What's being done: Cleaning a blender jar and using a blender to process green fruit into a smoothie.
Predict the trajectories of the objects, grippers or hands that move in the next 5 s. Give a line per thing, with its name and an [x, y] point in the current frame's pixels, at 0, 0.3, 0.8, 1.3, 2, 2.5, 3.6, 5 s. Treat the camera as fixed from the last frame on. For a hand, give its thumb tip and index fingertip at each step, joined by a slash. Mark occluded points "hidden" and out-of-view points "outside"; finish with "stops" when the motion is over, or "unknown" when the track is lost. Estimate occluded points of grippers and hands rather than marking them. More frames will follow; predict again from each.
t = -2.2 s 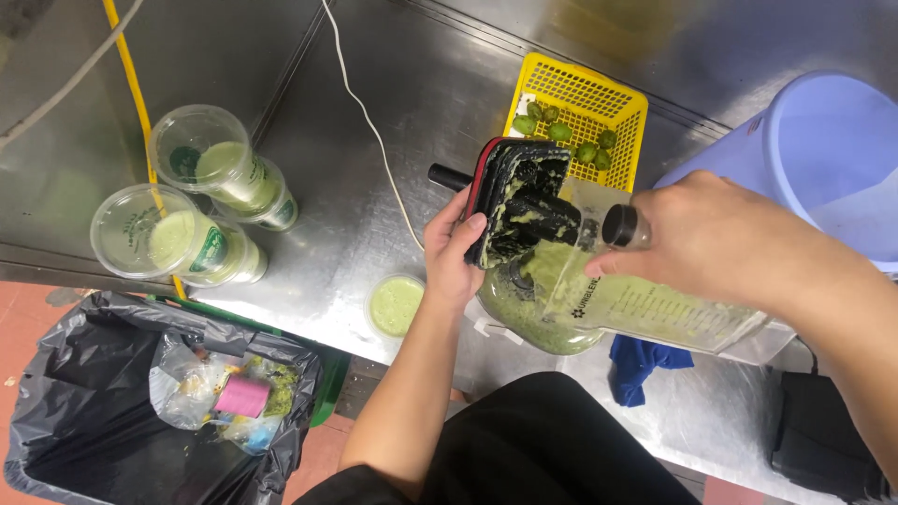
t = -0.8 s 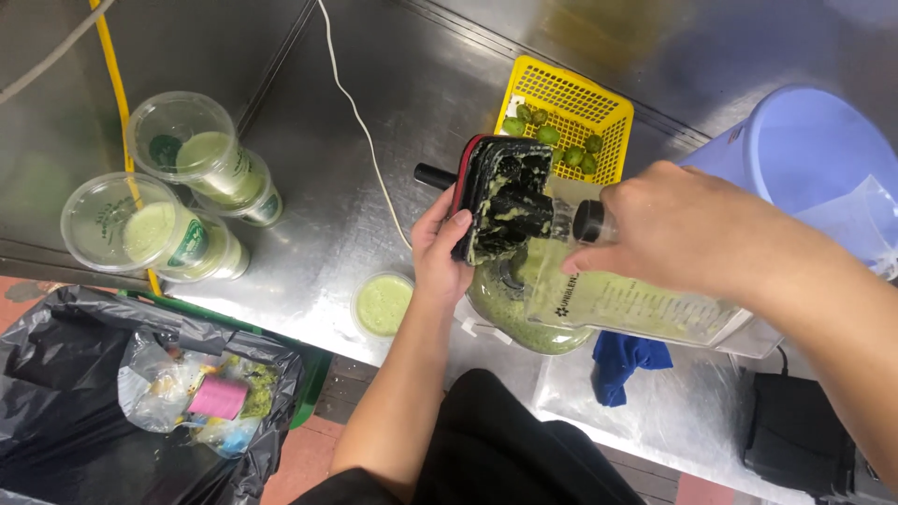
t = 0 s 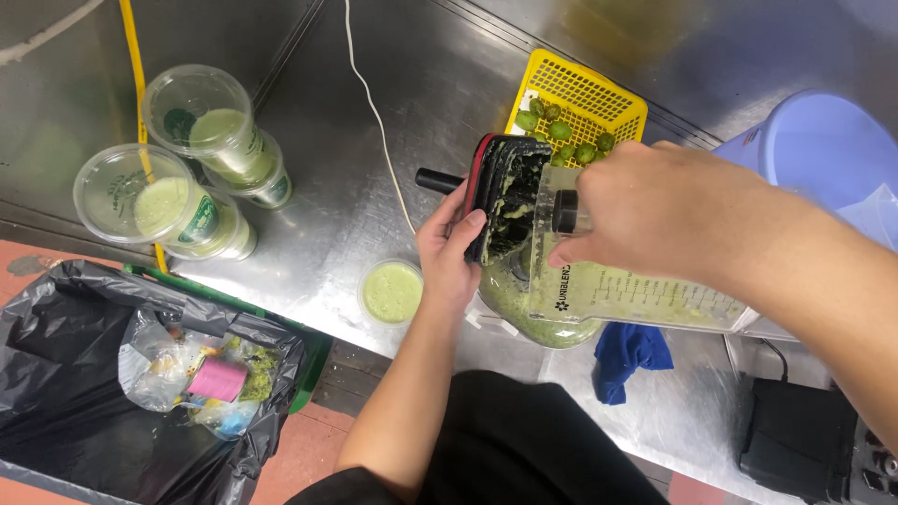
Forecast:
clear blender jar: [638, 278] [636, 277] [634, 276] [641, 273] [667, 261] [666, 267] [776, 430] [754, 387]
black blender lid with tamper: [498, 196] [500, 197] [497, 201] [511, 207] [524, 211] [516, 213] [757, 387] [807, 398]
left hand: [480, 215]/[475, 176] [477, 217]/[472, 179] [480, 223]/[475, 186] [502, 233]/[490, 196] [515, 236]/[499, 201] [502, 237]/[486, 205] [857, 486]/[890, 439] [599, 388]/[581, 374]
right hand: [557, 265]/[633, 242] [554, 262]/[635, 239] [548, 263]/[626, 230] [555, 267]/[632, 233] [591, 261]/[674, 226] [597, 265]/[663, 224] [846, 473]/[817, 440] [644, 350]/[646, 344]

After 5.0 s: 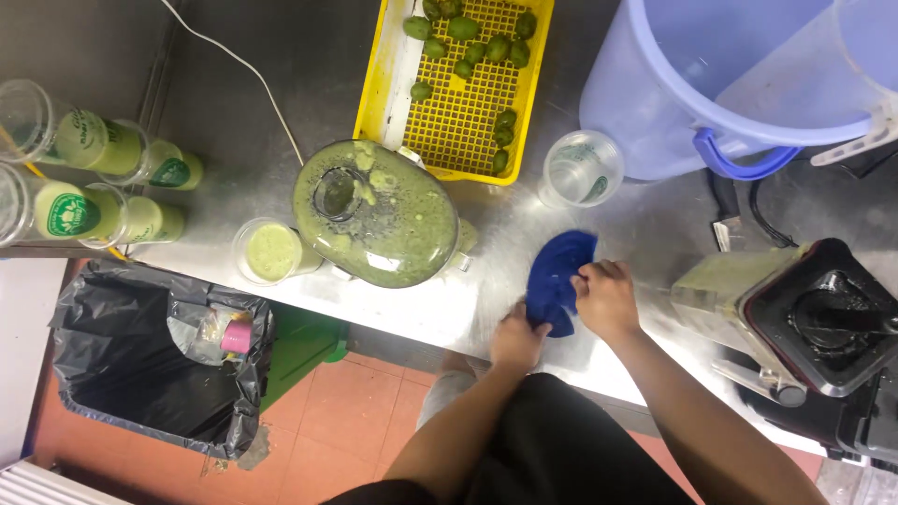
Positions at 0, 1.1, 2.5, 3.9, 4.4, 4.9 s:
blue cloth: [558, 281] [480, 282] [489, 271] stops
clear plastic cup: hidden hidden [501, 441] [382, 328] [383, 342] [407, 333]
stack of clear plastic cups: [579, 171] [579, 171] [586, 413] [617, 206] stops
small clear juice pitcher: [462, 241] [462, 241] [462, 241] hidden [449, 261] [467, 267]
left hand: [543, 324]/[527, 310] [426, 322]/[424, 295] [542, 426]/[562, 356] [385, 368]/[356, 297] [398, 378]/[350, 320] [428, 369]/[378, 320]
right hand: [581, 278]/[584, 270] [489, 246]/[477, 221] [586, 375]/[578, 375] [459, 268]/[461, 271] [469, 278]/[474, 285] [494, 290]/[501, 297]

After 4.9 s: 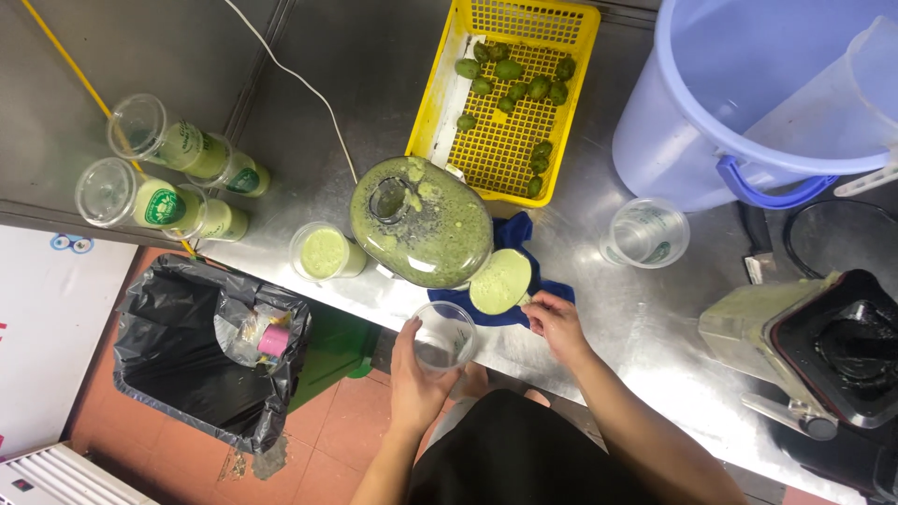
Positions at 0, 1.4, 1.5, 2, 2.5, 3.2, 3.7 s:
clear plastic cup: [441, 338] [518, 298] [521, 297] [522, 307] [450, 336] [371, 281] [366, 284]
small clear juice pitcher: [501, 281] [542, 289] [534, 297] [535, 356] [494, 299] hidden hidden
left hand: [458, 371]/[417, 320] [542, 331]/[482, 286] [544, 331]/[482, 286] [545, 344]/[482, 296] [469, 366]/[413, 339] [386, 300]/[340, 283] [383, 362]/[355, 333]
right hand: [525, 307]/[531, 314] [578, 312]/[586, 308] [578, 316]/[584, 313] [584, 342]/[584, 341] [550, 289]/[555, 295] [533, 323]/[537, 316] [617, 330]/[613, 329]

